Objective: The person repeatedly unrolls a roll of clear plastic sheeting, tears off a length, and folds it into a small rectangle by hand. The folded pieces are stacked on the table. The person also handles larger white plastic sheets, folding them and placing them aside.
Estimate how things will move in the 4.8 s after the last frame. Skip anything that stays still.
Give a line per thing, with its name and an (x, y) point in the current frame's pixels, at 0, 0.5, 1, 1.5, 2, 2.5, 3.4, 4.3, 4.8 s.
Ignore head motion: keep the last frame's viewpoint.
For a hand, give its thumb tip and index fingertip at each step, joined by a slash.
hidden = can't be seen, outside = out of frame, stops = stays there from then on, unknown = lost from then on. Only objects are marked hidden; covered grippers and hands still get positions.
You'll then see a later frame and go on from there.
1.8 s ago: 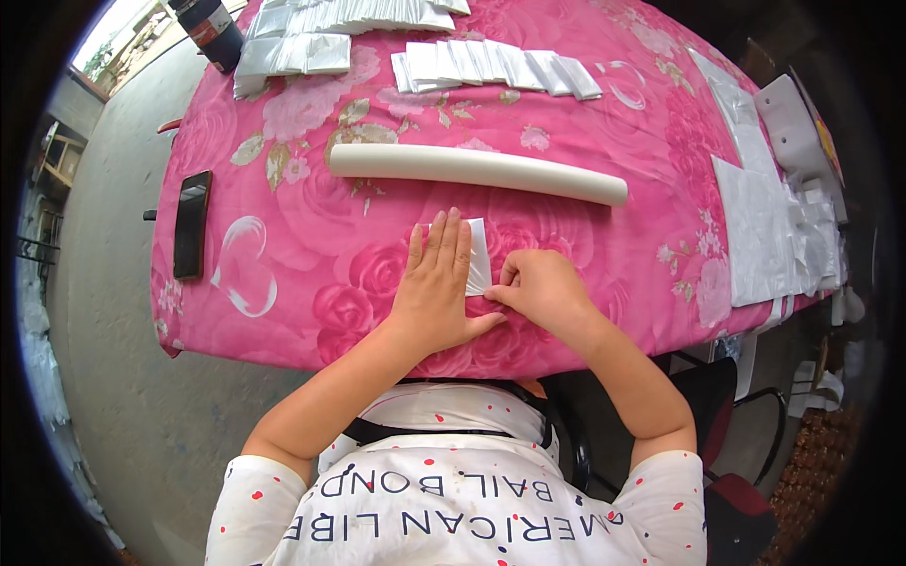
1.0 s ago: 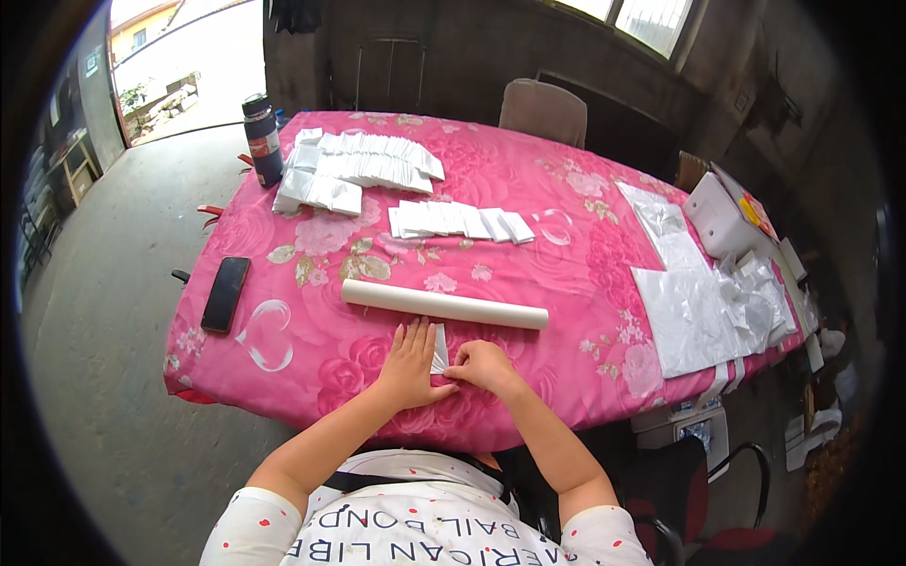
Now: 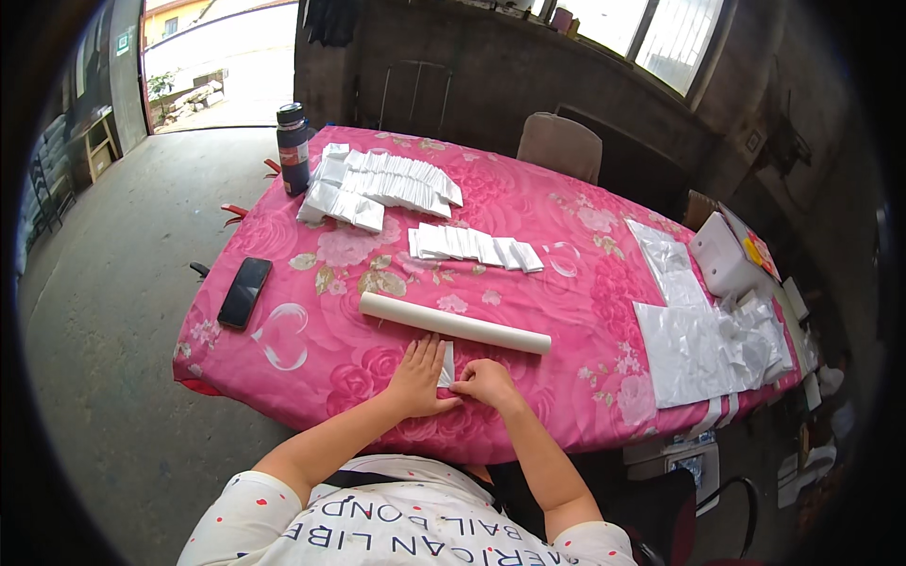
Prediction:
small folded white plastic packet: (444, 365) (444, 365) (406, 435) (476, 341) (523, 265) hidden hidden hidden hidden
bunch of folded white plastic packets: (473, 246) (473, 246) (473, 246) (473, 246) (465, 253) (460, 259) (425, 366) (429, 358) (395, 222)
left hand: (456, 401)/(441, 340) (456, 403)/(439, 342) (396, 446)/(418, 419) (410, 350)/(411, 327) (407, 247)/(386, 242) (457, 249)/(425, 246) (437, 400)/(400, 322) (426, 379)/(421, 337) (392, 233)/(373, 221)
right hand: (452, 387)/(465, 385) (453, 385)/(465, 382) (454, 408)/(453, 395) (483, 345)/(491, 341) (523, 269)/(530, 261) (475, 257)/(493, 243) (419, 395)/(443, 334) (415, 383)/(415, 347) (389, 262)/(410, 209)

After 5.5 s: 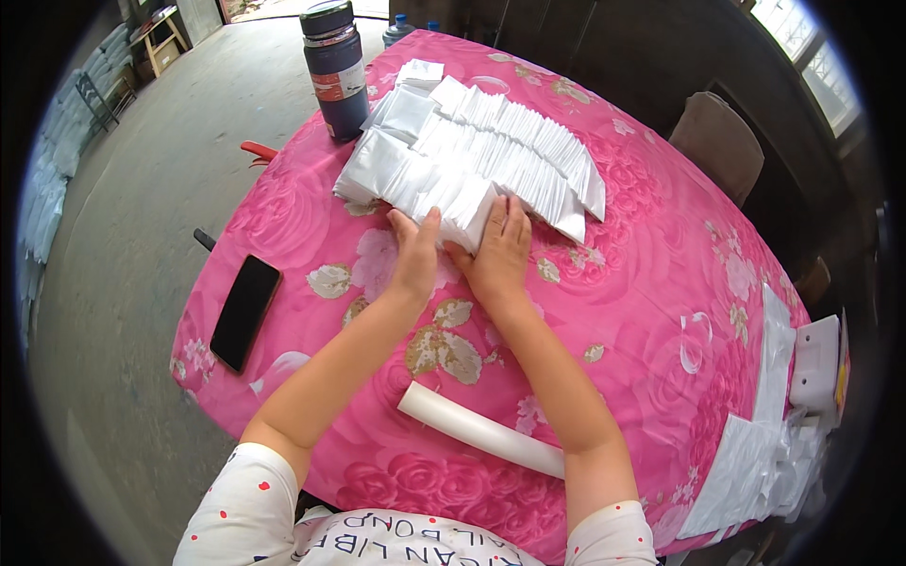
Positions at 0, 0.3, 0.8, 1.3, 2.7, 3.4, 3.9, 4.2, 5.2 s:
long white roll tube: (498, 440) (498, 440) (498, 440) (498, 440) (590, 475) (693, 416) (751, 396) stops
left hand: (433, 212)/(396, 214) (427, 200)/(423, 193) (426, 202)/(445, 198) (403, 235)/(414, 240) (455, 498)/(486, 469) (500, 504)/(532, 476) stops
right hand: (451, 247)/(504, 199) (453, 241)/(501, 196) (483, 254)/(510, 214) (486, 261)/(522, 220) (554, 503)/(593, 481) (657, 401)/(672, 400) (700, 463)/(706, 461) (699, 467)/(702, 465) (707, 490)/(707, 496)

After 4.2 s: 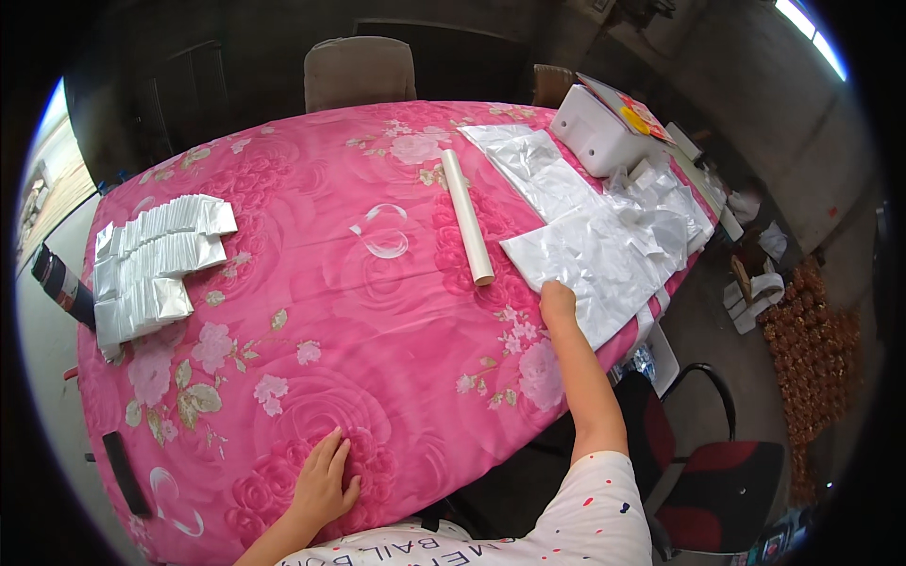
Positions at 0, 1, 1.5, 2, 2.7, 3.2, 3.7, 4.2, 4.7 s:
stack of large white plastic sheets: (597, 260) (594, 257) (594, 261) (595, 262) (612, 239) (617, 246) (572, 311) (479, 384) (410, 412)
left hand: (356, 480)/(346, 444) (356, 481)/(345, 445) (355, 480)/(346, 444) (356, 479)/(348, 442) (358, 478)/(349, 445) (358, 477)/(349, 442) (355, 475)/(348, 440) (355, 428)/(355, 410) (288, 454)/(294, 444)
right hand: (546, 299)/(547, 295) (576, 306)/(585, 308) (568, 331)/(573, 321) (569, 347)/(571, 327) (601, 308)/(603, 301) (594, 318)/(592, 310) (531, 396)/(527, 385) (397, 486)/(392, 485) (345, 530)/(332, 513)

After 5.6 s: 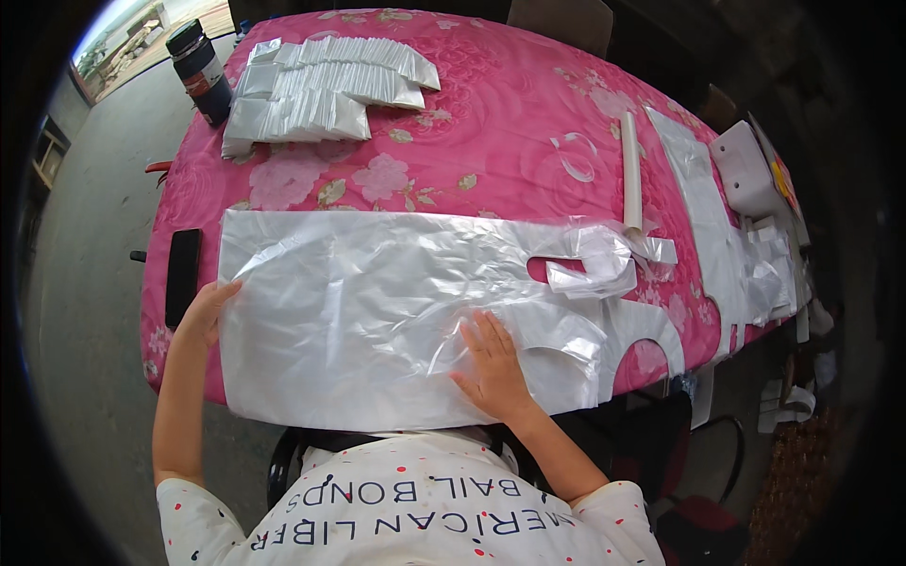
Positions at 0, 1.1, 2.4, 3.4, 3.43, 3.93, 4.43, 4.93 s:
long white roll tube: (631, 170) (628, 157) (530, 127) stops
left hand: (237, 282)/(247, 285) (227, 284)/(234, 276) (236, 237)/(236, 236) (225, 246)/(204, 216) (239, 261)/(220, 225) (294, 309)/(290, 266) (285, 306)/(286, 266) (280, 305)/(283, 266)
right hand: (453, 370)/(466, 324) (608, 199)/(627, 199) (555, 272)/(568, 253) (528, 320)/(549, 270) (528, 327)/(550, 279) (546, 324)/(559, 283) (566, 326)/(581, 285) (569, 313)/(582, 280)

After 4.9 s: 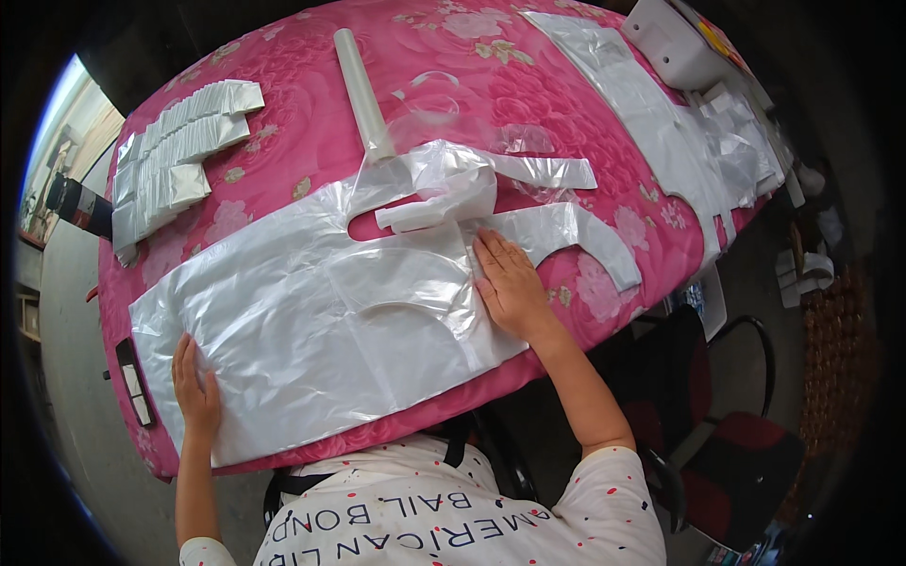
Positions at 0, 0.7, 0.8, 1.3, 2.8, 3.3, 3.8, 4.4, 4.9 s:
stack of large white plastic sheets: (337, 325) (337, 325) (337, 325) (336, 317) (352, 322) (335, 310) (290, 327) (268, 341) (306, 315)
right hand: (481, 279)/(483, 236) (502, 253)/(514, 231) (443, 283)/(457, 253) (538, 250)/(535, 231) (518, 238)/(545, 202) (586, 224)/(610, 200) (420, 337)/(420, 280) (425, 336)/(427, 277) (389, 297)/(378, 248)

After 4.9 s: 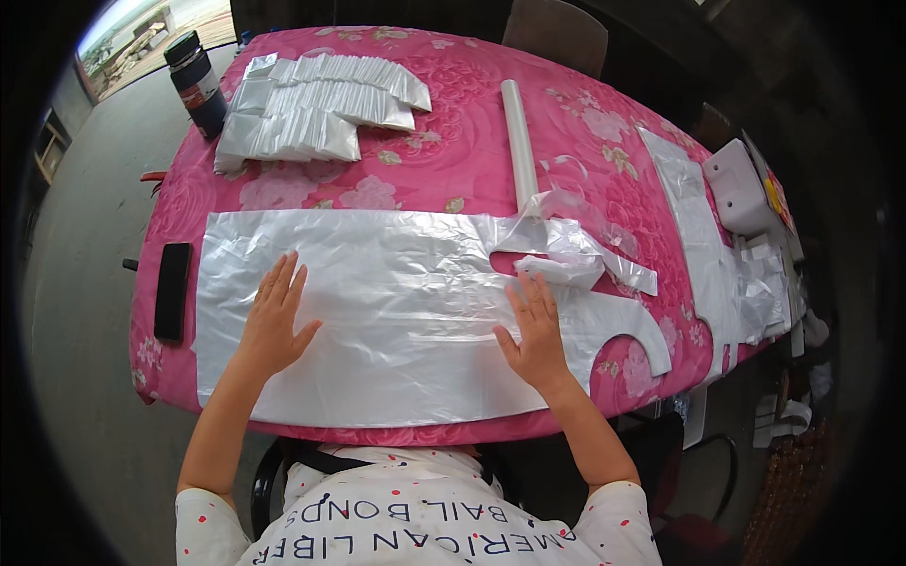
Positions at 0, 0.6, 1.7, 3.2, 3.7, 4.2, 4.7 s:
stack of large white plastic sheets: (418, 314) (418, 323) (424, 320) (430, 316) (425, 319) (438, 313) (424, 322)
left hand: (312, 323)/(301, 268) (362, 334)/(358, 281) (362, 335)/(359, 307) (389, 335)/(391, 302) (346, 330)/(344, 298) (362, 320)/(369, 298) (347, 316)/(351, 298)
right hand: (499, 327)/(511, 286) (591, 236)/(600, 211) (478, 329)/(476, 299) (447, 374)/(440, 361) (570, 245)/(578, 226) (497, 221)/(496, 182) (498, 276)/(498, 244)

